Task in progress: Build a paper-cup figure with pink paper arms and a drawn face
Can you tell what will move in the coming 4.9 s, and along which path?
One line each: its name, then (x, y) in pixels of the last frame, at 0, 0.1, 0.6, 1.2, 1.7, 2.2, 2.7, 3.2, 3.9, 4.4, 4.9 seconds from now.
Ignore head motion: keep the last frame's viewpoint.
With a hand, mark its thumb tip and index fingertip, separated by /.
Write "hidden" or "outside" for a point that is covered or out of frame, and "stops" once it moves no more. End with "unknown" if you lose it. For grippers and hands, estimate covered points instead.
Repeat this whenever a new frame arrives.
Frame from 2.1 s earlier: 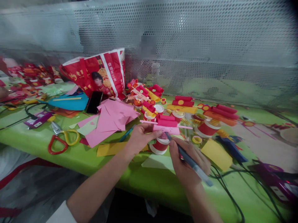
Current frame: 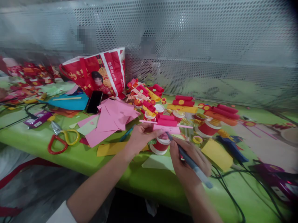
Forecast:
grey-blue pen: (187, 158) (187, 158) (187, 159) (186, 158) (187, 159) (190, 164) (190, 165) (189, 161) stops
translucent pen cap: (205, 179) (205, 179) (205, 179) (204, 178) (205, 179) (210, 189) (209, 190) (208, 184) (206, 182) (206, 181) (207, 183)

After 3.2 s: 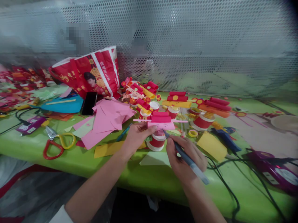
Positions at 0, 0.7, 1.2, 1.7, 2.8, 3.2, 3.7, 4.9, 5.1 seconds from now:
grey-blue pen: (183, 155) (182, 154) (182, 153) (183, 155) (181, 153) (195, 167) (200, 176) (208, 186) (207, 186)
translucent pen cap: (201, 175) (200, 174) (200, 173) (201, 175) (198, 173) (222, 198) (230, 211) (231, 222) outside
left hand: (159, 127)/(159, 123) (159, 127)/(159, 124) (160, 127)/(160, 124) (159, 127)/(159, 126) (159, 128)/(159, 126) (158, 130)/(156, 126) (153, 129)/(154, 124) (149, 135)/(155, 125) (148, 136)/(154, 121)
right hand: (169, 139)/(171, 138) (168, 139)/(169, 137) (169, 138)/(169, 136) (167, 139)/(168, 138) (167, 139)/(168, 137) (176, 147)/(177, 145) (179, 154)/(182, 153) (190, 166)/(199, 165) (189, 165)/(197, 165)

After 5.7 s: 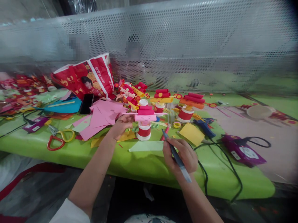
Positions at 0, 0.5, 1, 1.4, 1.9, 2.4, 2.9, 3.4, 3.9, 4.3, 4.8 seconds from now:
grey-blue pen: (175, 154) (187, 157) (182, 157) (182, 156) (163, 142) (160, 139) stops
translucent pen cap: (186, 175) (198, 180) (191, 178) (186, 176) (174, 157) (170, 152) (168, 150) stops
left hand: (134, 127)/(140, 115) (127, 127)/(126, 119) (188, 189)/(172, 181) (139, 125)/(130, 112) (145, 120)/(144, 116) stops
right hand: (165, 143)/(167, 140) (176, 145)/(180, 141) (170, 147)/(168, 144) (172, 147)/(173, 135) (153, 132)/(152, 128) (152, 130)/(152, 126) stops

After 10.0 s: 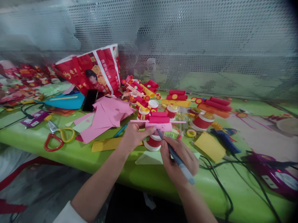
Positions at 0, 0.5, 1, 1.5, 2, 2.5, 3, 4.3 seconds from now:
grey-blue pen: (174, 154) (175, 155) (174, 154) (176, 155) (175, 155) (177, 155) (191, 166) hidden
translucent pen cap: (189, 175) (190, 176) (189, 176) (190, 177) (189, 177) (191, 176) (208, 198) hidden
left hand: (158, 128)/(158, 122) (159, 127)/(158, 123) (158, 129)/(158, 123) (158, 128)/(157, 124) (158, 129)/(157, 123) (159, 129)/(157, 124) (157, 131)/(156, 124) (184, 164)/(183, 160)
right hand: (163, 141)/(163, 138) (164, 141)/(165, 139) (163, 141)/(164, 138) (164, 142)/(164, 139) (164, 142)/(163, 139) (165, 142)/(165, 139) (176, 150)/(181, 144) unknown

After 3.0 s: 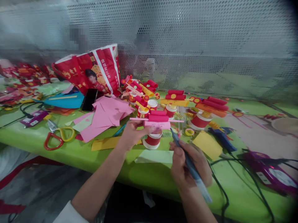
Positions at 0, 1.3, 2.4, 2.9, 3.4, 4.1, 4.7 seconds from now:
grey-blue pen: (189, 162) hidden outside hidden (191, 203) (194, 201) (202, 190)
translucent pen cap: (205, 192) hidden hidden outside (238, 191) (219, 196) (213, 183)
left hand: (156, 129)/(156, 123) (182, 161)/(181, 158) (202, 195)/(201, 193) (140, 174)/(144, 170) (174, 180)/(173, 174) (179, 180)/(178, 176) (183, 181)/(182, 172)

